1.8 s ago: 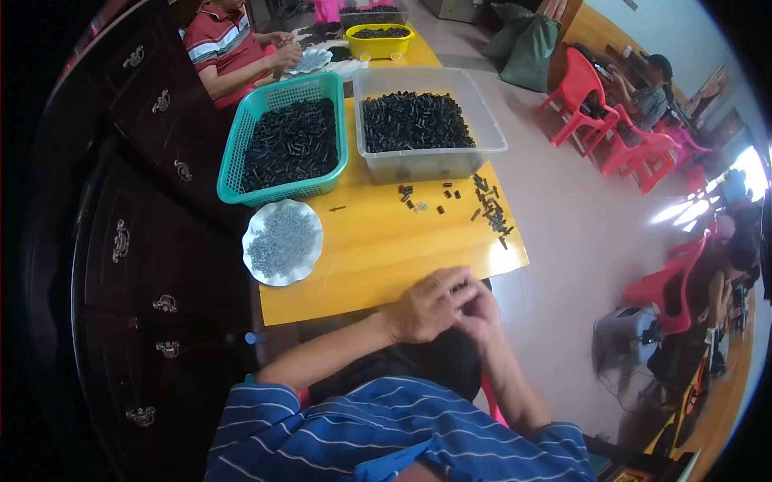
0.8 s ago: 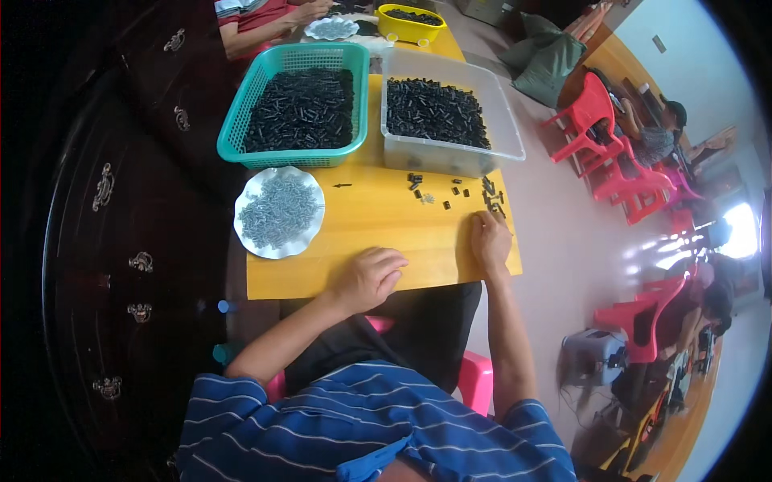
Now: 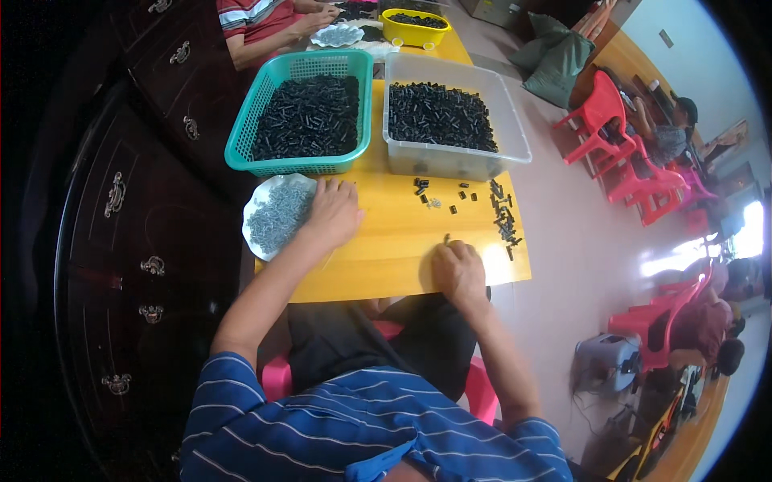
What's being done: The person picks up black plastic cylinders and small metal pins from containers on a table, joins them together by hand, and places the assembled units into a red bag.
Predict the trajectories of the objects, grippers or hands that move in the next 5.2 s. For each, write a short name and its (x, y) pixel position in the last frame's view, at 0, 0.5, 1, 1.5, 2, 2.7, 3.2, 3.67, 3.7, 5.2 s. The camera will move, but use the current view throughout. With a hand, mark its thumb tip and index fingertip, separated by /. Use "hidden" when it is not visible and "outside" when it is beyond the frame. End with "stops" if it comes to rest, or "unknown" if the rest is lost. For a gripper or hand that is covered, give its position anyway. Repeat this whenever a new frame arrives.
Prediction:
long black plastic cylinder: (446, 240) (357, 219) (340, 202) stops
left hand: (360, 210)/(351, 185) (316, 196)/(319, 177) (280, 217)/(283, 195) (288, 224)/(292, 202) (276, 233)/(279, 213) (316, 255)/(322, 239) (422, 162)/(422, 139) (430, 154)/(416, 149) (429, 154)/(415, 149) (423, 253)/(391, 197)
right hand: (441, 258)/(440, 250) (357, 239)/(360, 235) (346, 220)/(343, 213) (354, 217)/(345, 203) (356, 196)/(350, 183) (444, 117)/(441, 112) (443, 152)/(445, 146) (431, 157)/(439, 163) (432, 159)/(439, 164) (449, 168)/(444, 171)

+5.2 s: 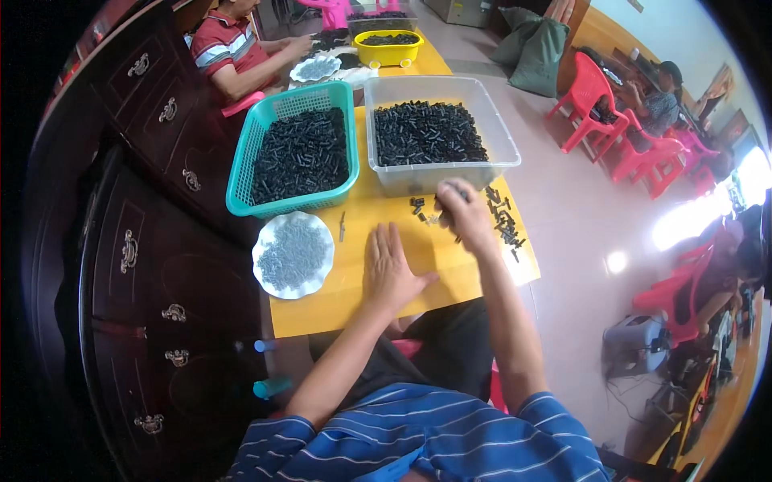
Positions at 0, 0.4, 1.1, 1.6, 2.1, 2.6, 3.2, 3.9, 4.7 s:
handful of black plastic cylinders: (451, 207) (434, 232) (431, 237) (429, 245) (430, 243) (426, 245) (436, 241) (430, 239) (427, 244)
left hand: (430, 269)/(391, 220) (428, 252)/(401, 212) (426, 252)/(410, 214) (424, 251)/(411, 215) (434, 257)/(410, 213) (409, 252)/(396, 222) (430, 260)/(431, 247) (438, 268)/(444, 251) (450, 306)/(457, 275)
right hand: (440, 184)/(436, 186) (421, 228)/(426, 222) (428, 235)/(428, 225) (434, 242)/(429, 229) (447, 237)/(447, 221) (481, 230)/(470, 220) (422, 310)/(413, 320) (419, 316)/(410, 318) (446, 294)/(418, 288)

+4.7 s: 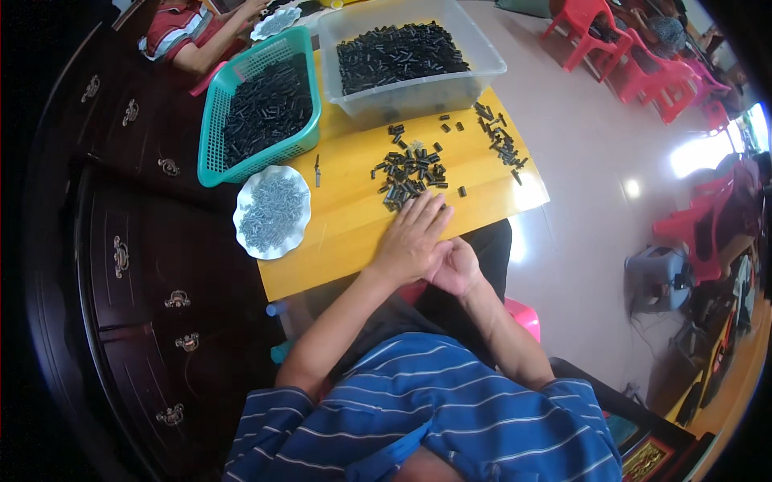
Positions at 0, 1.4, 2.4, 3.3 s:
left hand: (446, 242)/(450, 205) (390, 234)/(396, 210) (358, 230)/(358, 216) (401, 231)/(396, 225)
right hand: (445, 228)/(414, 225) (431, 231)/(400, 234) (416, 245)/(387, 251) (408, 242)/(385, 249)

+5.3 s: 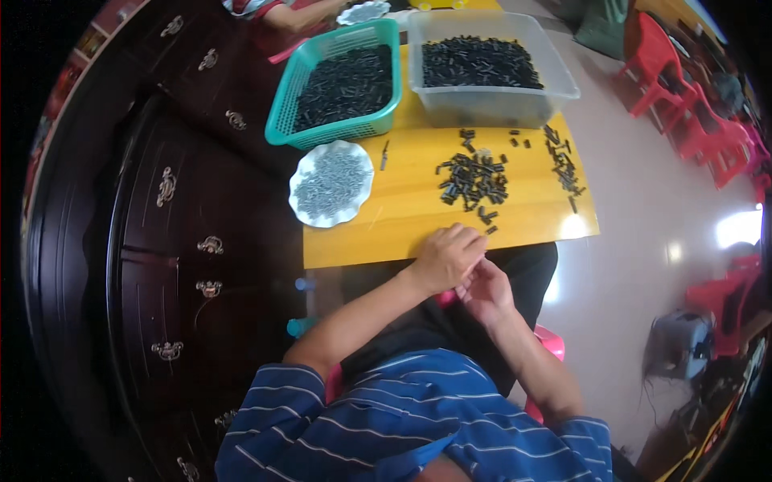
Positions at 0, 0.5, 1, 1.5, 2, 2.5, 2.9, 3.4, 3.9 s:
small black plastic cylinder: hidden (464, 263) (446, 276) (454, 266) (416, 285) (436, 253) (439, 259) stops
left hand: (480, 253)/(484, 239) (461, 264)/(466, 248) (398, 252)/(392, 227) (354, 217)/(347, 202) (350, 222)/(349, 218) (416, 244)/(419, 237) (429, 253)/(433, 249) (429, 256)/(432, 253) (434, 260)/(434, 253)
right hand: (481, 254)/(471, 254) (480, 254)/(468, 257) (458, 269)/(453, 268) (467, 256)/(455, 261) (427, 279)/(419, 275) (448, 252)/(440, 248) stops

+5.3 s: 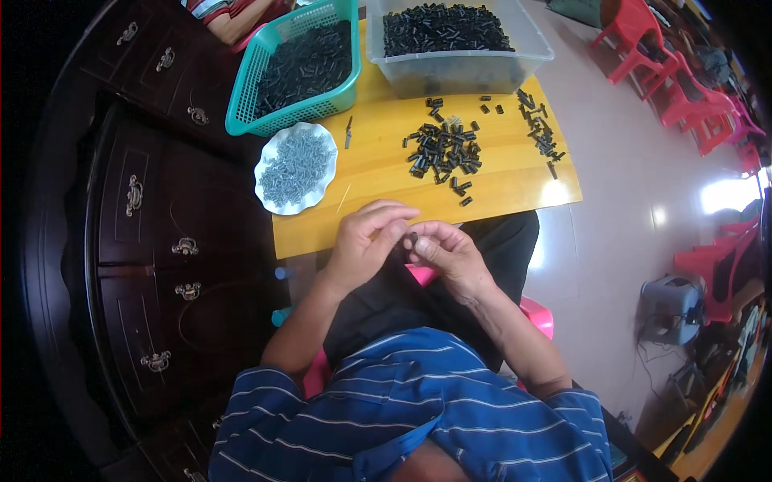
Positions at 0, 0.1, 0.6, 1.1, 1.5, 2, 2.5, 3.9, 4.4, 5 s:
small black plastic cylinder: (411, 237) (414, 236) (415, 237) (417, 234) (416, 233) (415, 239) hidden (416, 235) (423, 226) (418, 230)
small black plastic cap: hidden hidden hidden hidden (401, 204) (414, 233) hidden hidden hidden hidden
left hand: (404, 221)/(411, 213) (401, 208)/(406, 198) (437, 188)/(439, 175) (425, 194)/(425, 186) (394, 193)/(397, 194) (416, 221)/(414, 222) (414, 222)/(411, 218) (410, 225)/(410, 220) (422, 236)/(427, 203) (420, 235)/(421, 217)
right hand: (418, 238)/(410, 231) (421, 237)/(411, 230) (422, 237)/(413, 232) (424, 235)/(415, 230) (425, 234)/(415, 228) (420, 236)/(410, 232) (421, 233)/(410, 230) (423, 237)/(414, 229) (434, 226)/(420, 222) (433, 223)/(417, 221)

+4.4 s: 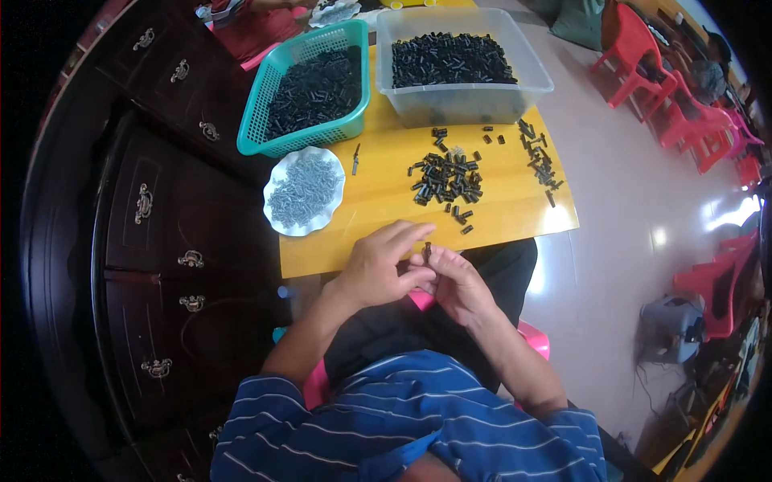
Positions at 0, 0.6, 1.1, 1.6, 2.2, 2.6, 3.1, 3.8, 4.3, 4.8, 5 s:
small black plastic cylinder: (427, 252) (422, 255) (406, 258) (412, 255) (410, 254) (388, 268) hidden hidden hidden hidden hidden
left hand: (426, 261)/(431, 231) (423, 260)/(425, 243) (415, 263)/(417, 248) (418, 260)/(421, 245) (417, 266)/(422, 245) (381, 263)/(381, 258) (301, 207)/(301, 207) (411, 215)/(415, 203) (465, 239)/(469, 227) (465, 236)/(464, 229) (439, 242)/(436, 236)
right hand: (437, 252)/(424, 248) (436, 249)/(421, 247) (419, 250)/(402, 252) (421, 248)/(405, 250) (424, 248)/(404, 255) (399, 259)/(385, 276) (420, 273)/(412, 279) (410, 274)/(402, 281) (398, 326)/(399, 338) (400, 324)/(400, 337) (404, 300)/(405, 314)

